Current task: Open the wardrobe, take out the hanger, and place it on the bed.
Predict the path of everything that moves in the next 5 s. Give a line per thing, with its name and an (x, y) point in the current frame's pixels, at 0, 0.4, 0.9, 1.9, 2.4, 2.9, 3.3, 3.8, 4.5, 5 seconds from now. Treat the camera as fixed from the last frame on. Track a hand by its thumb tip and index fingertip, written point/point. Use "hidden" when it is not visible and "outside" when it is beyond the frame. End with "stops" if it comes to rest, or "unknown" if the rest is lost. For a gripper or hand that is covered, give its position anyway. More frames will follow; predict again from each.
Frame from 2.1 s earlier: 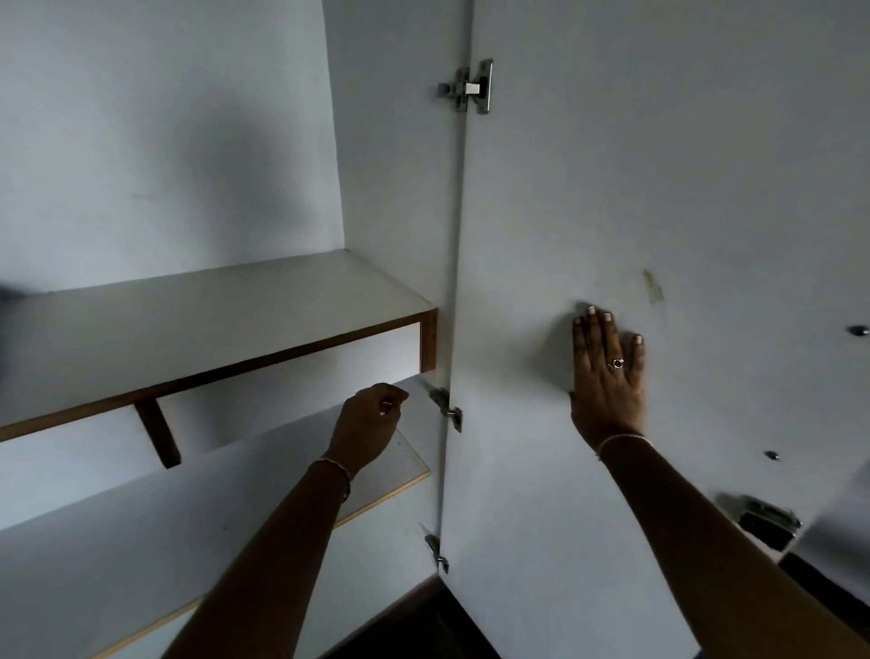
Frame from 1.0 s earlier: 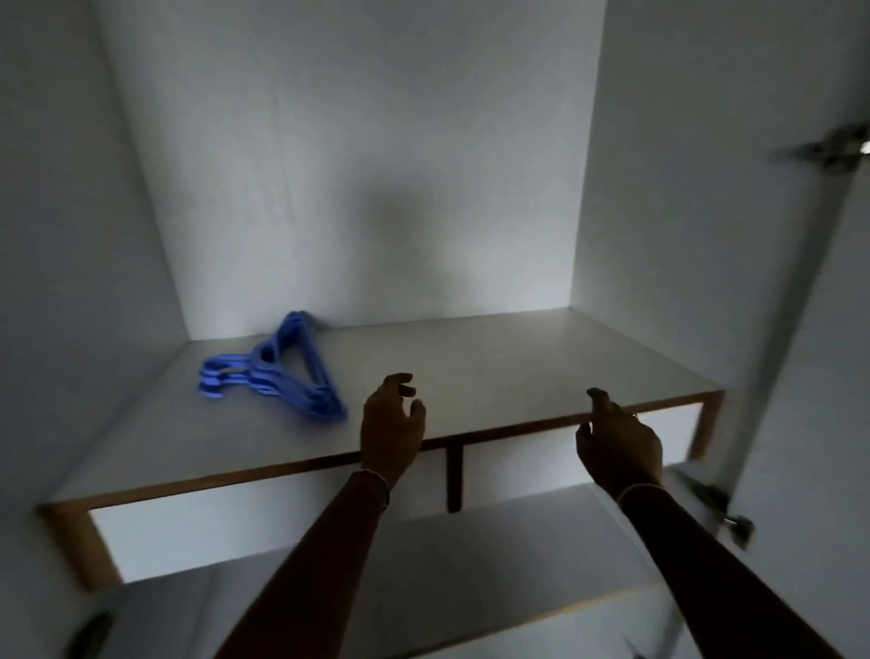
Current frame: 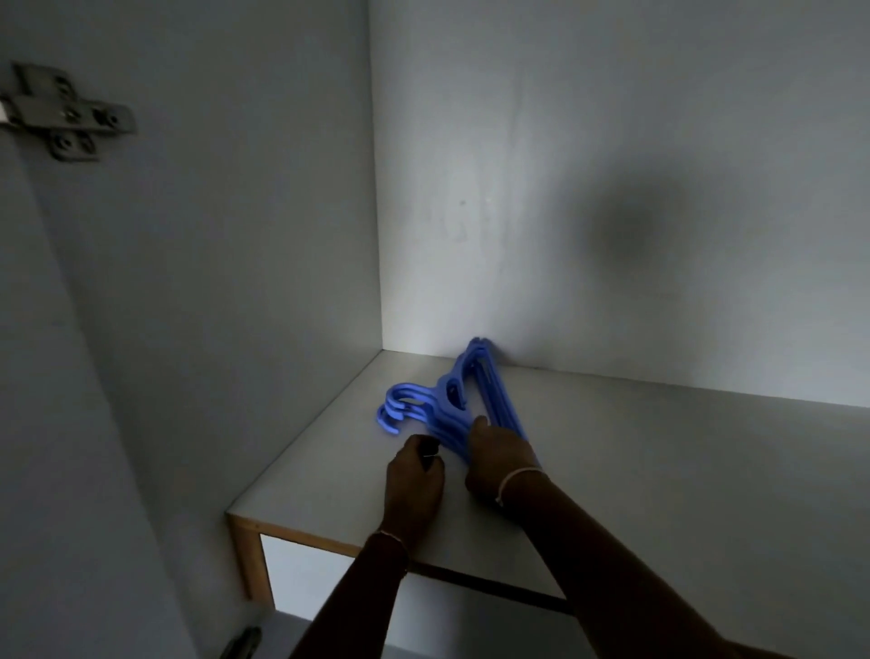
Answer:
bunch of blue plastic hangers: (462, 398) (454, 408) (433, 462) hidden hidden hidden hidden hidden hidden hidden
left hand: (432, 458)/(433, 443) (439, 454)/(435, 441) (466, 519)/(459, 498) unknown
right hand: (472, 462)/(481, 428) (457, 482)/(472, 437) (424, 592)/(439, 517) unknown

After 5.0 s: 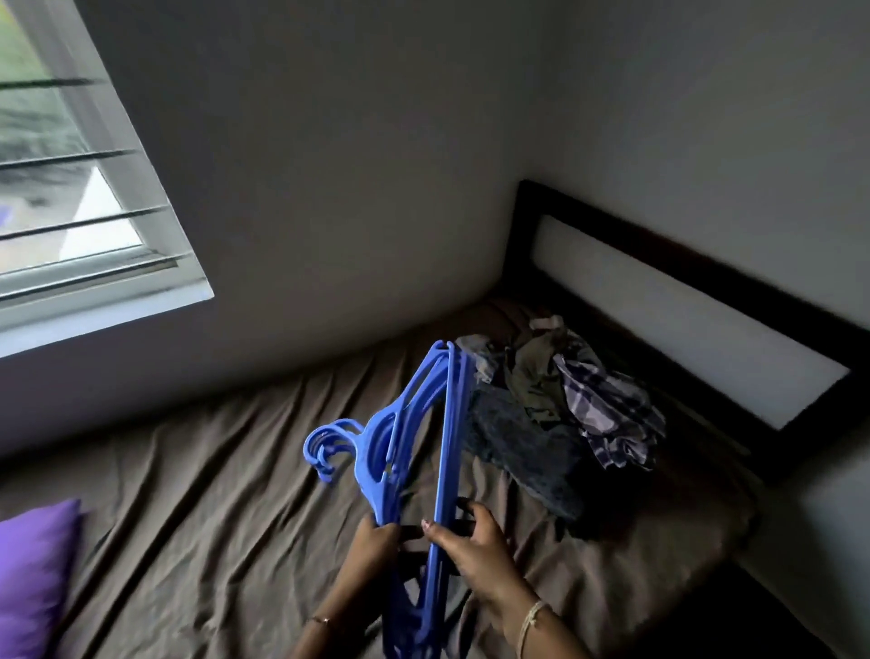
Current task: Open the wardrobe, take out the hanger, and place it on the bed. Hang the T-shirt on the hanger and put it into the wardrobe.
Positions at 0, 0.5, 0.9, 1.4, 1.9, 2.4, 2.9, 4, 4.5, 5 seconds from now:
bunch of blue plastic hangers: (405, 469) (419, 409) (413, 394) (419, 371) (419, 396) stops
olive green printed T-shirt: (540, 374) (540, 374) (540, 374) (540, 374) (540, 374) (540, 374) (542, 362) (565, 296) (600, 228) (606, 233)
left hand: (414, 542)/(412, 534) (436, 443)/(428, 433) (414, 419)/(417, 410) (411, 393)/(413, 385) (399, 391)/(396, 393) (479, 402)/(480, 394) (557, 377)/(533, 362) (582, 144)/(595, 154) (624, 56)/(617, 29) (625, 230)/(607, 207)
right hand: (416, 529)/(441, 509) (444, 433)/(444, 433) (433, 430)/(439, 421) (451, 466)/(460, 459) (441, 470)/(442, 458) (500, 449)/(497, 441) (551, 410)/(565, 381) (570, 268)/(625, 222) (736, 7)/(704, 27) outside

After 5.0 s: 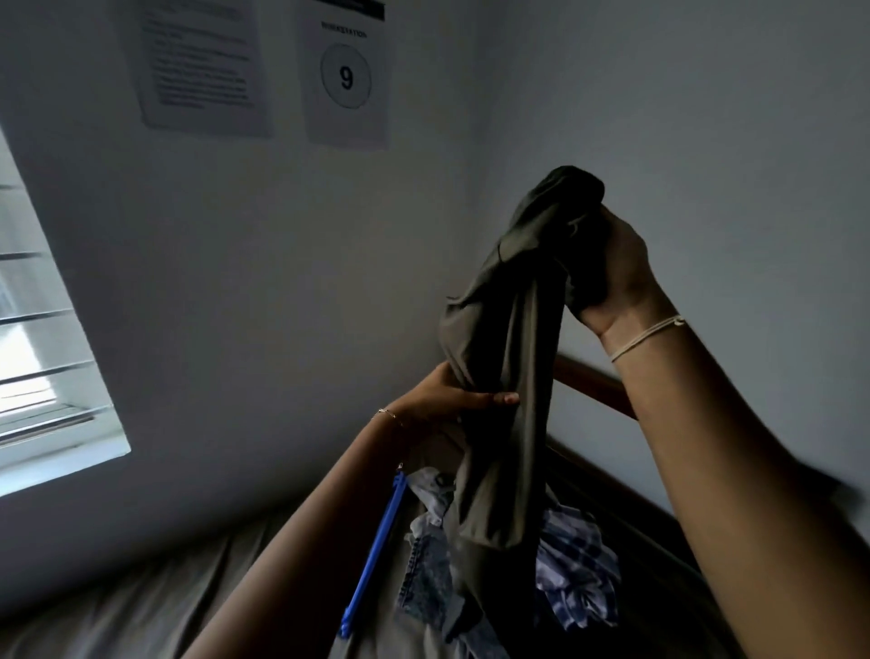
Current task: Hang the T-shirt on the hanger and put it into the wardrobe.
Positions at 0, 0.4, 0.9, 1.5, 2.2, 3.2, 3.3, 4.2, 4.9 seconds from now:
olive green printed T-shirt: (510, 394) (548, 429) (533, 486) (501, 489) (550, 484) (465, 637) outside outside outside
left hand: (516, 402)/(506, 373) (449, 368)/(468, 373) (526, 316)/(535, 338) (540, 317)/(573, 336) (475, 375)/(481, 360) (400, 499)/(390, 472) (404, 567)/(419, 550) (823, 602)/(805, 542) (643, 501)/(623, 472)
right hand: (577, 206)/(552, 203) (690, 262)/(660, 260) (638, 410)/(622, 411) (532, 383)/(566, 346) (548, 326)/(559, 318) (490, 471)/(481, 462) (536, 493)/(519, 492) outside (656, 495)/(652, 477)

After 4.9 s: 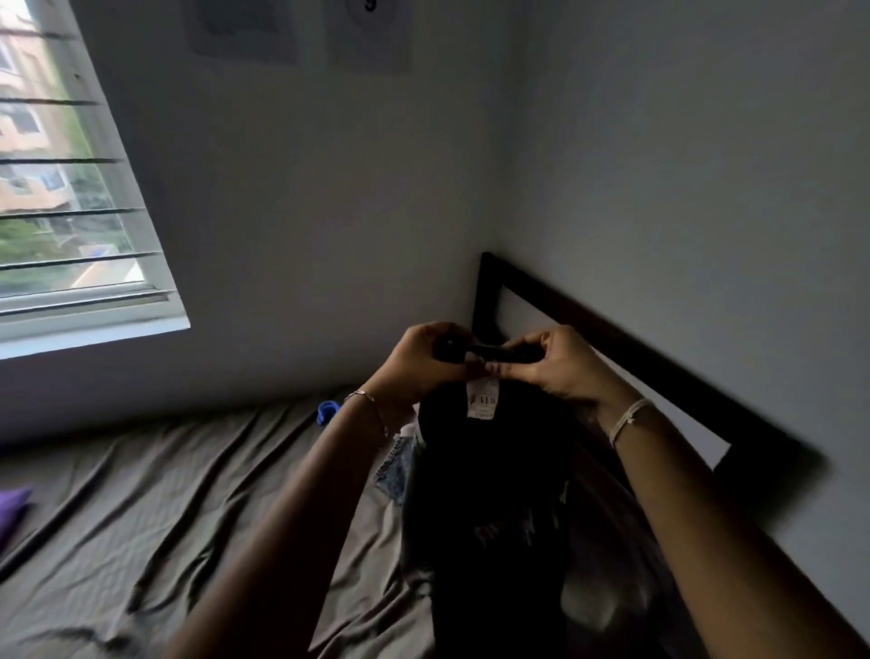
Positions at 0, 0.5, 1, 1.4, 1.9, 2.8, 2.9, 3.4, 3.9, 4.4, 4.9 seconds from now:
blue plastic hanger: hidden hidden hidden (354, 412) (351, 394) (406, 344) (427, 335) (486, 326) (518, 403) (573, 400) (588, 436)
olive green printed T-shirt: (492, 516) (410, 456) (388, 474) (393, 488) (395, 471) (499, 570) (524, 593) outside outside outside outside
left hand: (480, 374)/(475, 352) (349, 413)/(349, 410) (326, 463)/(319, 459) (326, 466)/(318, 465) (318, 444)/(321, 438) (241, 377)/(263, 382) (248, 370)/(274, 373) (293, 316)/(318, 329) (337, 338)/(361, 360) (531, 432)/(543, 374) (586, 540)/(575, 485)
right hand: (484, 366)/(494, 357) (405, 391)/(404, 388) (380, 432)/(380, 428) (378, 440)/(377, 435) (382, 415)/(382, 412) (523, 385)/(522, 382) (555, 399)/(550, 392) (676, 496)/(677, 483) outside outside outside

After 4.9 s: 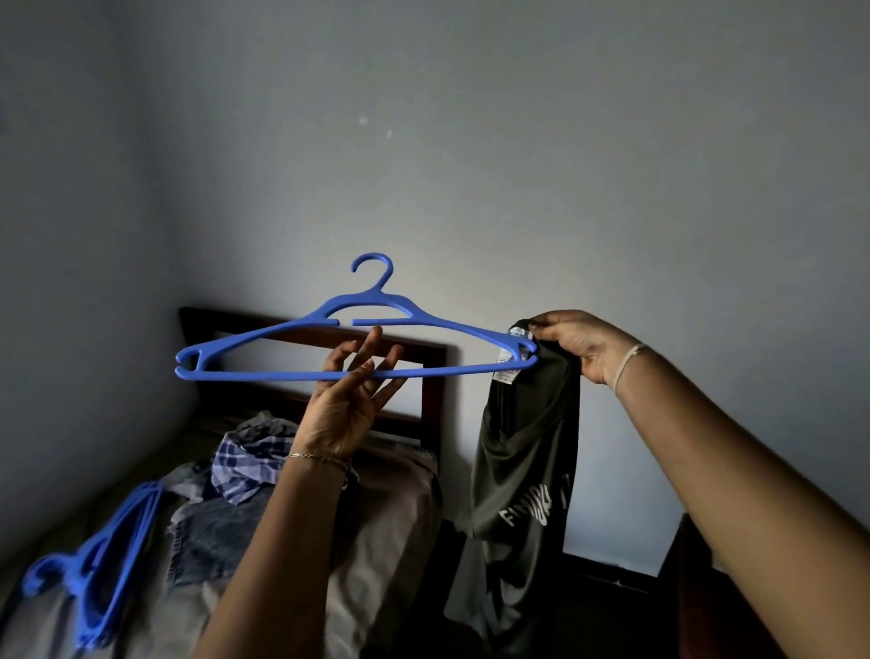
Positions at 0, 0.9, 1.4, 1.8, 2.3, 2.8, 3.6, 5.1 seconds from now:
blue plastic hanger: (362, 326) (408, 321) (435, 264) (481, 278) (523, 318) (547, 312) (577, 322) (558, 321)
olive green printed T-shirt: (523, 489) (516, 486) (519, 480) (531, 473) (511, 473) (515, 472) (528, 478) (532, 480)
left hand: (379, 368)/(366, 347) (432, 370)/(412, 355) (461, 390)/(438, 383) (398, 364)/(397, 361) (387, 350)/(397, 349) (357, 290)/(419, 329) (409, 320)/(433, 331) (386, 333)/(392, 315)
right hand: (527, 332)/(518, 330) (473, 302)/(464, 301) (489, 285)/(489, 283) (528, 285)/(523, 274) (566, 335)/(564, 299) (592, 327)/(584, 300) (613, 331)/(614, 311) (605, 324)/(613, 313)

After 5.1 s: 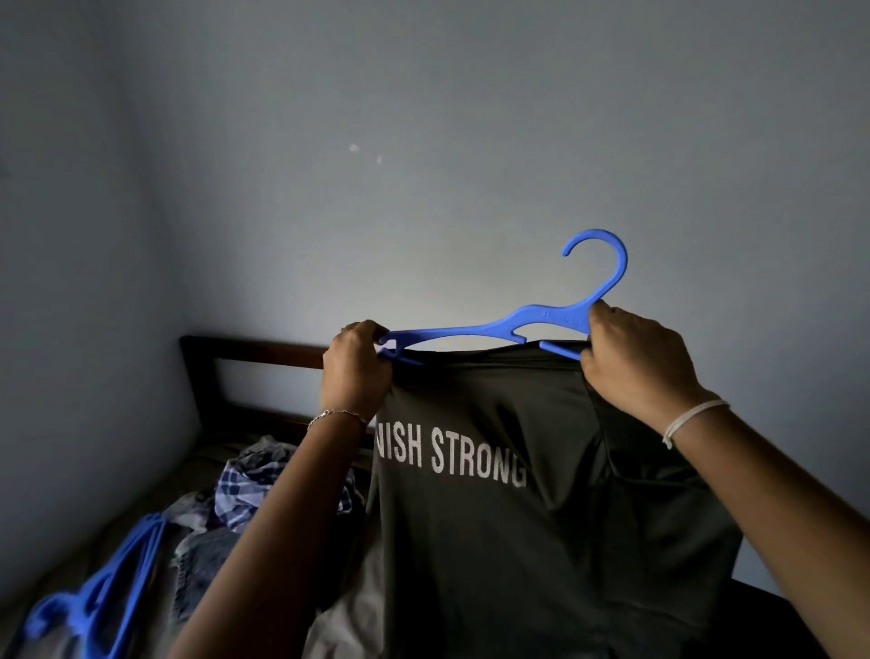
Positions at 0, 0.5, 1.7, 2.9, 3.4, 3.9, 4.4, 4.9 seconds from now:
blue plastic hanger: (546, 336) (547, 340) (488, 314) (473, 301) (467, 307) (490, 322) (529, 324) (819, 429)
olive green printed T-shirt: (530, 496) (542, 494) (487, 483) (471, 471) (474, 489) (517, 499) (549, 537) outside
left hand: (379, 356)/(385, 337) (389, 352)/(407, 349) (470, 299)/(444, 316) (389, 296)/(384, 325) (457, 267)/(458, 270) (487, 286)/(490, 282) (532, 279)/(535, 274) (747, 380)/(700, 319)
right hand: (593, 337)/(599, 326) (604, 335)/(604, 322) (504, 303)/(507, 291) (556, 291)/(562, 318) (557, 289)/(560, 320) (614, 284)/(594, 316) (757, 393)/(684, 370) unknown

